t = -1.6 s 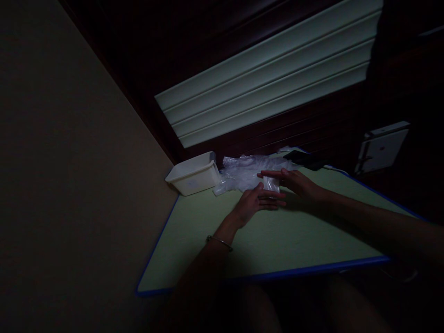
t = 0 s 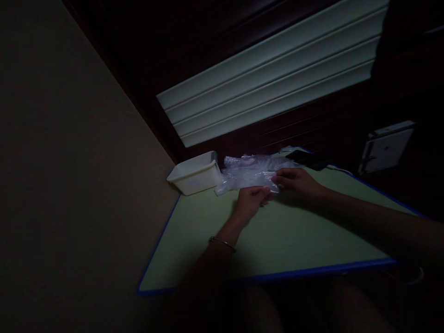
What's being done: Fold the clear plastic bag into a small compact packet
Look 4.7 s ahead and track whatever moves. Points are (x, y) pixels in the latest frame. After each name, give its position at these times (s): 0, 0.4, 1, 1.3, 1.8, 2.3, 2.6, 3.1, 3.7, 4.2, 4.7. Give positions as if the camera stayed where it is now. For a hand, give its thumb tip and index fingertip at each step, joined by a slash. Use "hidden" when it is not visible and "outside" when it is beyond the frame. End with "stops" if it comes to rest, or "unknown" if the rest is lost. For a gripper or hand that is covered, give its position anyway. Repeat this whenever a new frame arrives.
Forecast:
small folded clear plastic bag: (271, 185) (270, 190) (270, 191) (270, 191) (271, 190) (273, 192) (274, 192) (275, 195) (273, 190) (271, 189) (273, 193)
left hand: (269, 187)/(272, 194) (269, 186)/(268, 188) (268, 186)/(268, 188) (267, 186)/(267, 188) (264, 187)/(265, 183) (265, 188)/(267, 186) (263, 189)/(268, 187) (269, 190)/(269, 190) (269, 187)/(268, 188) (270, 186)/(268, 190) (270, 188)/(267, 192)
right hand: (271, 179)/(277, 182) (271, 185)/(274, 189) (271, 185)/(272, 188) (271, 184)/(272, 187) (273, 184)/(271, 183) (274, 184)/(272, 185) (274, 183)/(273, 185) (270, 187)/(271, 191) stops

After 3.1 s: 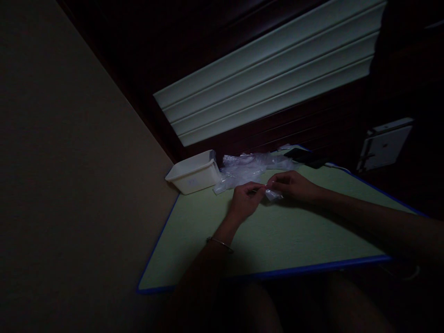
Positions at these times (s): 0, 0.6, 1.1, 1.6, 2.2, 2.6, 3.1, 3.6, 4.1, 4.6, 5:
small folded clear plastic bag: (273, 193) (271, 188) (269, 187) (272, 191) (269, 188) stops
right hand: (268, 186)/(269, 189) (269, 182)/(268, 185) (268, 184)/(266, 185) (268, 184)/(269, 187) (270, 180)/(270, 185) (272, 174)/(274, 182) (269, 184)/(273, 189) (269, 183)/(267, 184) (269, 187)/(269, 189) stops

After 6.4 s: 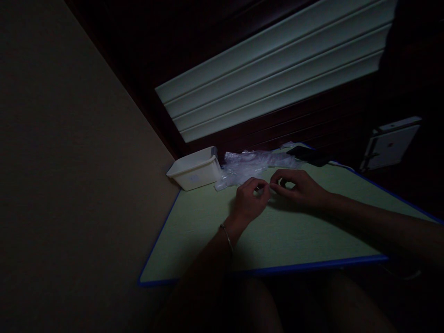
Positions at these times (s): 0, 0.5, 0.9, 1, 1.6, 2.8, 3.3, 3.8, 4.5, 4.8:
left hand: (267, 187)/(269, 187) (268, 187)/(269, 188) (267, 187)/(267, 189) (267, 187)/(267, 189) (268, 187)/(267, 189) (275, 194)/(279, 192) (275, 196)/(278, 197) (275, 192)/(278, 192) (280, 193)/(284, 186) (265, 179)/(265, 186)
right hand: (273, 186)/(272, 188) (273, 187)/(272, 188) (273, 187)/(273, 188) (274, 188)/(273, 188) (275, 186)/(275, 187) (276, 181)/(276, 182) (275, 184)/(272, 185) (270, 182)/(271, 184) (273, 177)/(276, 180) (274, 176)/(277, 180)

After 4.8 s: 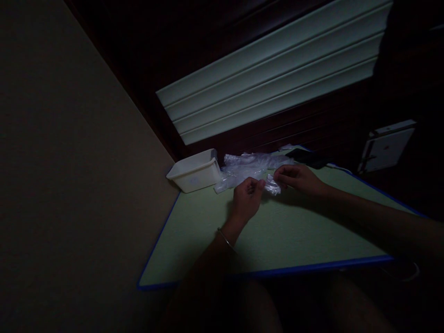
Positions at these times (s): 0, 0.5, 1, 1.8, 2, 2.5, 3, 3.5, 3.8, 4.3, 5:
small folded clear plastic bag: (272, 185) (269, 188) (269, 184) (269, 186) (269, 186) (270, 186) (272, 187) (270, 187) (268, 186) (267, 187) (262, 183)
right hand: (274, 178)/(277, 182) (271, 182)/(271, 186) (271, 182)/(275, 187) (272, 182)/(276, 186) (271, 185)/(275, 189) (272, 183)/(272, 185) (274, 182)/(271, 184) (271, 185)/(268, 184) (270, 184)/(272, 187) (270, 185)/(271, 189) (270, 193)/(258, 173)

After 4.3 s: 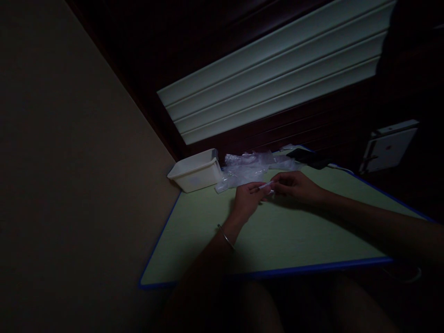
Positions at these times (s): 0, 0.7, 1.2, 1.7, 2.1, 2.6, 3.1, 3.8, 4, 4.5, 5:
left hand: (272, 187)/(268, 185) (265, 181)/(263, 183) (266, 183)/(264, 184) (266, 182)/(264, 184) (266, 181)/(264, 183) (275, 186)/(271, 188) (274, 184)/(272, 186) (269, 184)/(270, 185) stops
right hand: (271, 186)/(272, 189) (270, 193)/(258, 173) (274, 188)/(258, 176) (270, 189)/(258, 172) (271, 187)/(260, 167) (272, 176)/(276, 186) (273, 180)/(273, 187) (272, 182)/(273, 179) (271, 183)/(274, 181) (271, 185)/(275, 184) (275, 175)/(275, 175)

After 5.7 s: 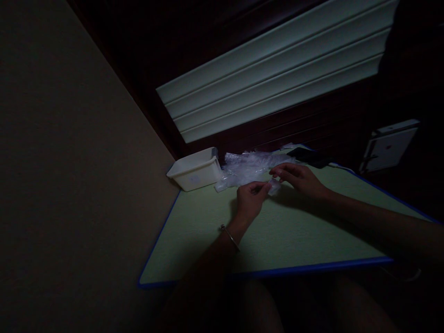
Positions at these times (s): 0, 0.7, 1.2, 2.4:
right hand: (274, 172)/(271, 175) (270, 182)/(267, 184) (273, 178)/(272, 182) (272, 176)/(269, 181)

